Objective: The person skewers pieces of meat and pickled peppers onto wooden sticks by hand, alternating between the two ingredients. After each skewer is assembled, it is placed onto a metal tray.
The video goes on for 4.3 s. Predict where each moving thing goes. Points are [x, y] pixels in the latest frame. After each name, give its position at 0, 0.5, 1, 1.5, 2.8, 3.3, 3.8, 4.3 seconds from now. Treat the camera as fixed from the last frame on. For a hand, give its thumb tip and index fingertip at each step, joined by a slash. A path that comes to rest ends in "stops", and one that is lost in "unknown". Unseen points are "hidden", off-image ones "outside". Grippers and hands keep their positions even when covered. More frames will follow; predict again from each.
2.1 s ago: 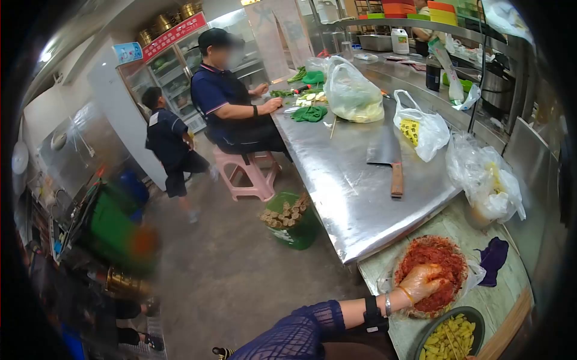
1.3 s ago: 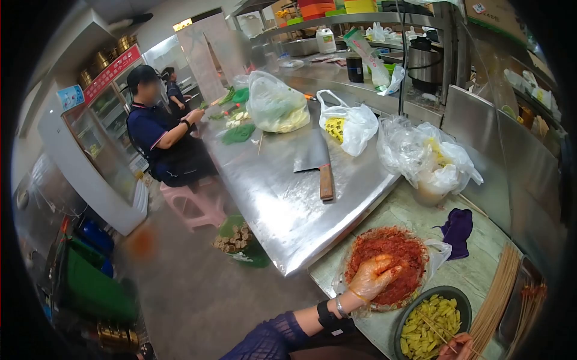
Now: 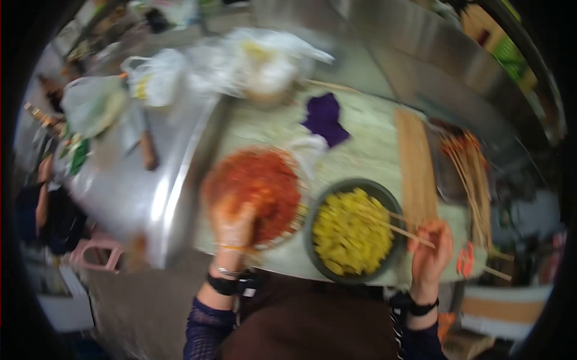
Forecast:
pair of wooden skewers: [424, 238] [448, 230] [450, 222] [448, 226] [399, 239] [395, 199] [391, 202] [402, 200]
pickled pepper piece: hidden hidden [367, 191] [364, 199] [286, 211] hidden hidden hidden
left hand: [253, 197]/[252, 187] [269, 199]/[272, 190] [270, 202]/[273, 192] [269, 199]/[273, 192] [288, 218]/[291, 199] [285, 222]/[295, 209] [282, 227]/[289, 206] [268, 213]/[288, 208]
right hand: [449, 230]/[430, 229] [431, 210]/[416, 214] [433, 200]/[415, 209] [422, 204]/[405, 212] [403, 220]/[379, 226] [395, 178]/[378, 191] [395, 179]/[376, 194] [389, 178]/[369, 195]

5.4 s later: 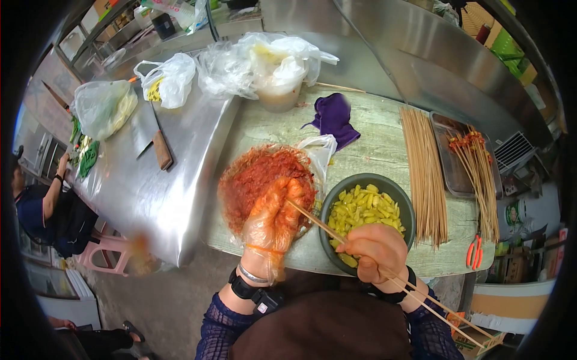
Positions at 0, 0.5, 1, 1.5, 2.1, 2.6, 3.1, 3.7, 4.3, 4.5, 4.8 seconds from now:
pair of wooden skewers: [389, 276] [373, 281] [394, 232] [480, 184] hidden hidden hidden hidden hidden hidden hidden
left hand: [273, 194]/[282, 182] [271, 193]/[279, 182] [251, 185]/[250, 167] [262, 187]/[252, 170] [266, 188]/[264, 171] [263, 188]/[265, 176] [264, 189]/[267, 175] [245, 189]/[256, 174] [268, 189]/[264, 175] stops
right hand: [348, 258]/[347, 247] [323, 251]/[324, 242] [380, 231]/[373, 224] [491, 177]/[485, 171] [544, 226]/[537, 219] unknown

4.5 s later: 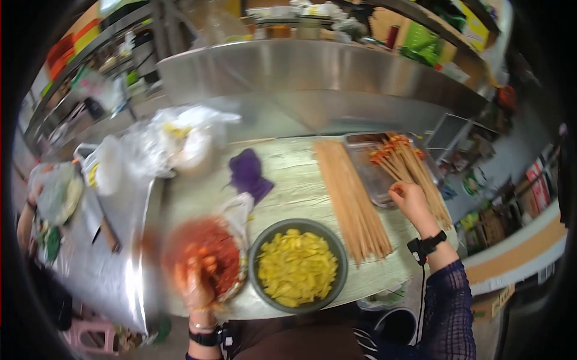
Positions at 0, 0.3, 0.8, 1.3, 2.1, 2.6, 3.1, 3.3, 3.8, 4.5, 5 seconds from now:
pair of wooden skewers: hidden hidden [364, 191] [375, 230] [363, 261] [367, 261] stops
left hand: [191, 259]/[190, 245] [194, 259]/[192, 245] [193, 260]/[193, 246] [161, 264]/[158, 253] [179, 281]/[174, 279] [170, 270]/[169, 268] [180, 269]/[178, 267] [182, 261]/[179, 256] [181, 271]/[178, 266] [184, 267]/[187, 264] [178, 257]/[191, 259]
right hand: [390, 194]/[393, 191] [352, 205]/[360, 201] [364, 197]/[363, 200] [392, 211]/[380, 216] [368, 251]/[359, 259] [376, 249]/[365, 259] [370, 253]/[360, 262] [368, 254]/[358, 262] [375, 255]/[364, 263] [377, 249]/[366, 259] [374, 250]/[362, 259]

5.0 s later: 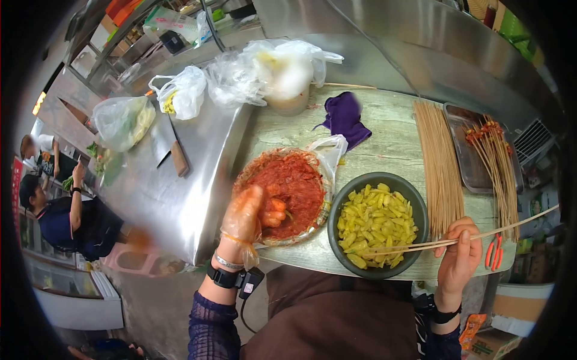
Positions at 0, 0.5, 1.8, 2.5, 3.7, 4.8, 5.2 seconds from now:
pair of wooden skewers: [460, 240] [452, 241] [418, 209] [414, 196] [408, 181] [415, 184] [417, 242]
pickled pepper piece: hidden [349, 237] [317, 219] hidden hidden hidden hidden
left hand: [257, 188]/[270, 193] [280, 194]/[281, 188] [304, 215]/[316, 202] [305, 215]/[311, 203] [302, 218]/[312, 198] [291, 211]/[305, 205] [267, 197]/[289, 189]
right hand: [467, 230]/[453, 237] [394, 235]/[389, 235] [430, 191]/[410, 203] [424, 178]/[406, 190] [401, 165]/[386, 181] [385, 174]/[375, 192] [393, 226]/[376, 233]

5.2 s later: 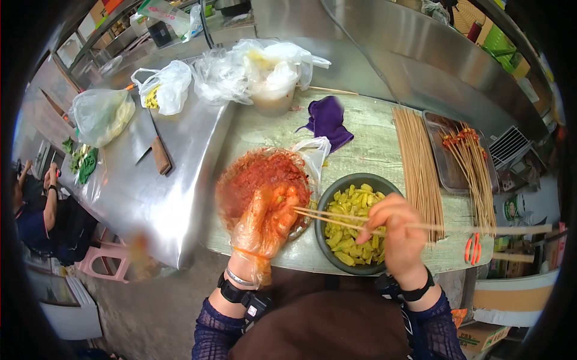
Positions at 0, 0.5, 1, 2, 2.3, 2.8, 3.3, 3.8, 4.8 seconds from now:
pair of wooden skewers: [415, 230] [387, 267] [350, 281] [471, 183] hidden hidden hidden hidden hidden
pair of wooden skewers: hidden hidden hidden hidden hidden hidden [459, 169] [428, 246] hidden
left hand: [258, 195]/[279, 187] [266, 197]/[276, 187] [260, 192]/[266, 182] [260, 188]/[254, 172] [252, 189]/[252, 175] [259, 192]/[252, 175] [262, 192]/[258, 177] [266, 195]/[259, 180] unknown
right hand: [393, 217]/[375, 226] [333, 242]/[333, 237] [300, 245]/[300, 238] [480, 174]/[473, 169] [441, 177]/[440, 178] [429, 177]/[433, 180] [447, 178]/[443, 178] [394, 235]/[390, 241] unknown

